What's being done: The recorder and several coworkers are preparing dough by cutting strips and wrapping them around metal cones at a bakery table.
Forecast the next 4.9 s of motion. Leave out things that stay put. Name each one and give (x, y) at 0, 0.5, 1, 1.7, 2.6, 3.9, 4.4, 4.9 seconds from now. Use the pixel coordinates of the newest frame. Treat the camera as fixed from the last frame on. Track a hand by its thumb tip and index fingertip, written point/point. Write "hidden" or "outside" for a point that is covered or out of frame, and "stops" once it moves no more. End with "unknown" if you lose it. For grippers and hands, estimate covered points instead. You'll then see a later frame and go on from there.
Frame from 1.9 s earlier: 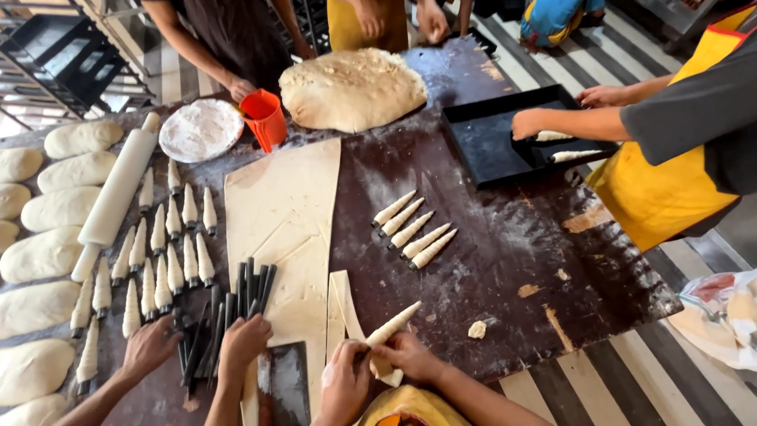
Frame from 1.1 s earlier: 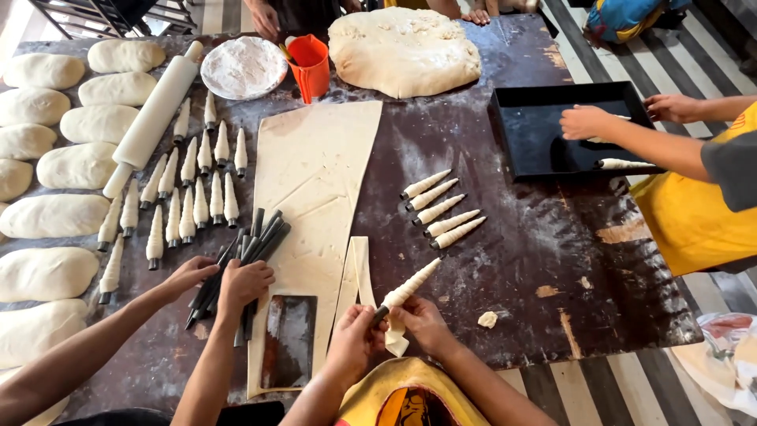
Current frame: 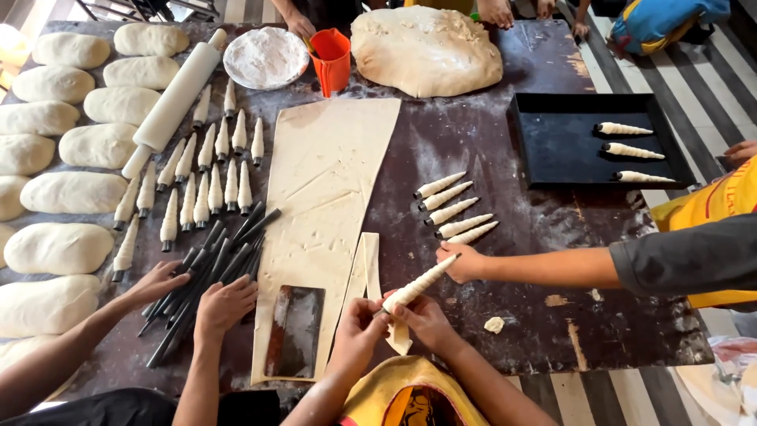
dough-wrapped metal cone: (418, 286) (411, 286) (411, 281) (414, 288) (442, 274) (591, 119) stops
long dough strip: (370, 265) (370, 265) (370, 265) (370, 265) (370, 265) (395, 287) (395, 300) (423, 291)
left hand: (382, 312)/(377, 313) (378, 311)/(375, 311) (378, 311)/(374, 311) (391, 319)/(378, 305) (431, 293)/(424, 275) (369, 320)/(369, 311) (389, 329)/(385, 320) (403, 293)/(402, 274)
right hand: (396, 308)/(385, 300) (391, 311)/(380, 301) (392, 312)/(385, 303) (392, 320)/(386, 313) (422, 304)/(414, 298) (422, 287)/(419, 286) (430, 284)/(421, 284) (459, 256)/(445, 259)

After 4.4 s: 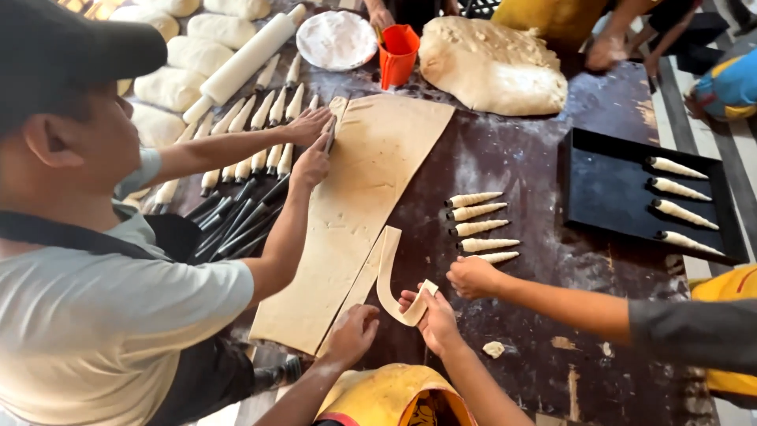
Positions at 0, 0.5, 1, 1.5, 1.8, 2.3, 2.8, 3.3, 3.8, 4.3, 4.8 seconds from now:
long dough strip: (388, 296) (413, 292) (405, 311) (389, 262) (386, 268) (382, 281) (388, 283) stops
dark metal cone mold: hidden hidden hidden hidden hidden (330, 159) (404, 300) (399, 310) (401, 327) (406, 326) (419, 305)
left hand: (375, 321)/(374, 312) (398, 291)/(400, 272) (396, 321)/(396, 319) (288, 172)/(288, 168) (275, 168)/(276, 164) (314, 199)/(320, 179) (384, 315)/(388, 303) (386, 328)/(384, 314) (384, 335)/(397, 335) (395, 332)/(408, 334) (405, 333)/(412, 334)
right hand: (427, 289)/(418, 287) (458, 268)/(443, 266) (464, 280)/(454, 278) (407, 288)/(399, 286) (413, 296)/(409, 294) (417, 274)/(412, 271) (422, 298)/(414, 290) (420, 287)/(413, 284) (433, 289)/(423, 289) (434, 286)/(420, 286) (431, 294)/(416, 291)

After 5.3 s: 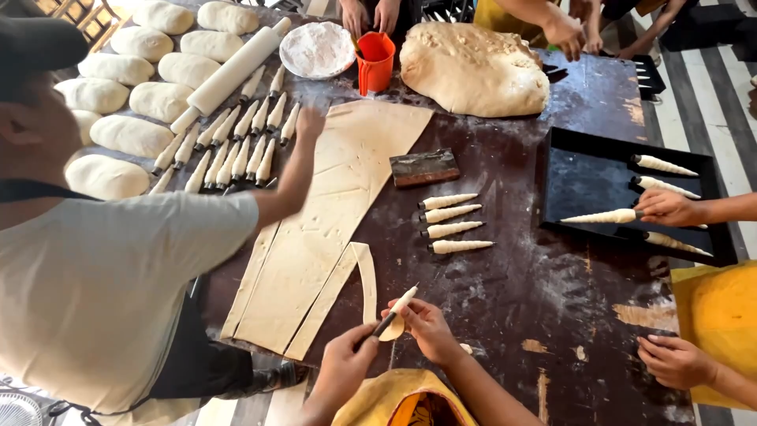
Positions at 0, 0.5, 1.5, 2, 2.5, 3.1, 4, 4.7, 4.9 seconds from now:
long dough strip: (369, 290) (369, 285) (364, 277) (362, 267) (357, 252) (343, 254) (340, 258) (337, 263) (338, 265)
dark metal cone mold: (394, 312) (392, 314) (393, 296) (383, 288) (374, 273) (372, 273) (368, 265) stops
left hand: (373, 337)/(383, 328) (372, 334)/(379, 328) (352, 311)/(358, 308) (345, 301)/(350, 299) (335, 286)/(339, 286) (333, 284)/(335, 281) (325, 278)/(329, 278) (327, 282)/(329, 280) (329, 287)/(328, 283)
right hand: (405, 307)/(392, 304) (405, 307)/(392, 303) (393, 303)/(383, 291) (375, 298)/(370, 285) (362, 287)/(360, 274) (350, 287)/(349, 273) (341, 286)/(339, 272) (338, 291)/(335, 276) (340, 293)/(339, 278)

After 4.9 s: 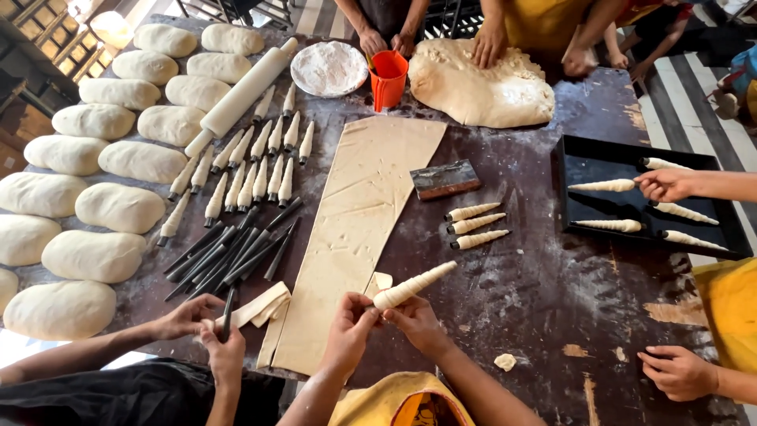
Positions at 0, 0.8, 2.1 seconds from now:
long dough strip: (380, 284) (390, 297) (395, 308)
dark metal cone mold: (412, 286) (394, 285) (495, 248)
left hand: (373, 307)/(371, 302) (379, 298)/(375, 287) (340, 262)/(334, 249)
right hand: (385, 312)/(380, 297) (386, 330)/(384, 319) (404, 339)/(405, 328)

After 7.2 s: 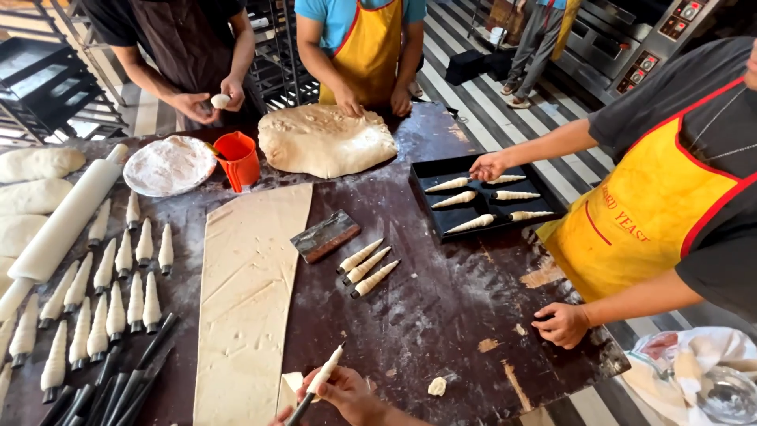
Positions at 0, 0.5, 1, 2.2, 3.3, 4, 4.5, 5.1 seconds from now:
long dough strip: (292, 391) (299, 394) (296, 403) (300, 408) (313, 389) outside (322, 423) (320, 425)
dark metal cone mold: (317, 382) (321, 378) (322, 377) (332, 378) (348, 364) (331, 390) (336, 383) (333, 382)
right hand: (544, 287)/(529, 292) (546, 285)/(531, 289) (550, 285)/(534, 287) (553, 289)/(536, 288) (354, 382)/(344, 374) (325, 409)/(316, 399) (323, 411)/(314, 398) (320, 413)/(310, 400)

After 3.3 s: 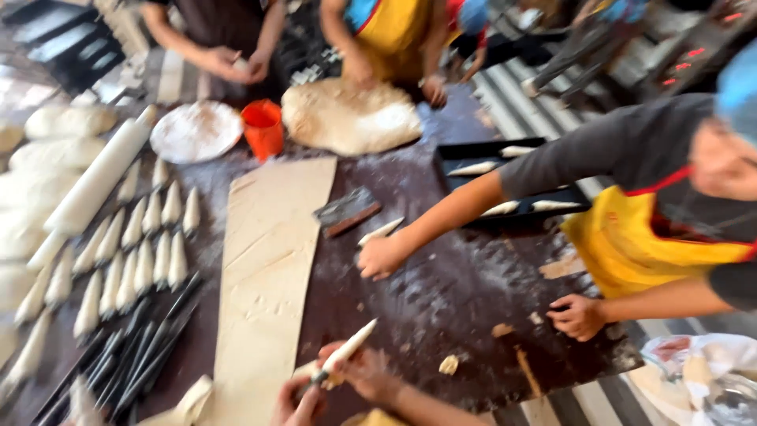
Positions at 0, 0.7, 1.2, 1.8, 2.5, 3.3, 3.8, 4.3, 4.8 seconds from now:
long dough strip: (310, 373) (287, 407) (317, 405) (316, 408) (308, 417) outside outside outside outside
dark metal cone mold: (345, 350) (328, 374) (333, 368) (330, 366) (327, 363) (321, 357) (328, 356) (328, 384) (307, 355)
left hand: (304, 380)/(307, 372) (295, 410)/(297, 411) (295, 409)/(296, 404) (294, 409)/(295, 407) (290, 407)/(291, 404) (290, 405)/(289, 401) (294, 402)/(292, 399) (317, 403)/(298, 377) (301, 376)/(291, 371)
right hand: (350, 368)/(341, 360) (322, 393)/(313, 382) (319, 394)/(311, 381) (317, 396)/(307, 383) (308, 403)/(300, 386) (303, 403)/(292, 389) (309, 399)/(297, 384) (308, 423)/(300, 415) (324, 409)/(319, 401)

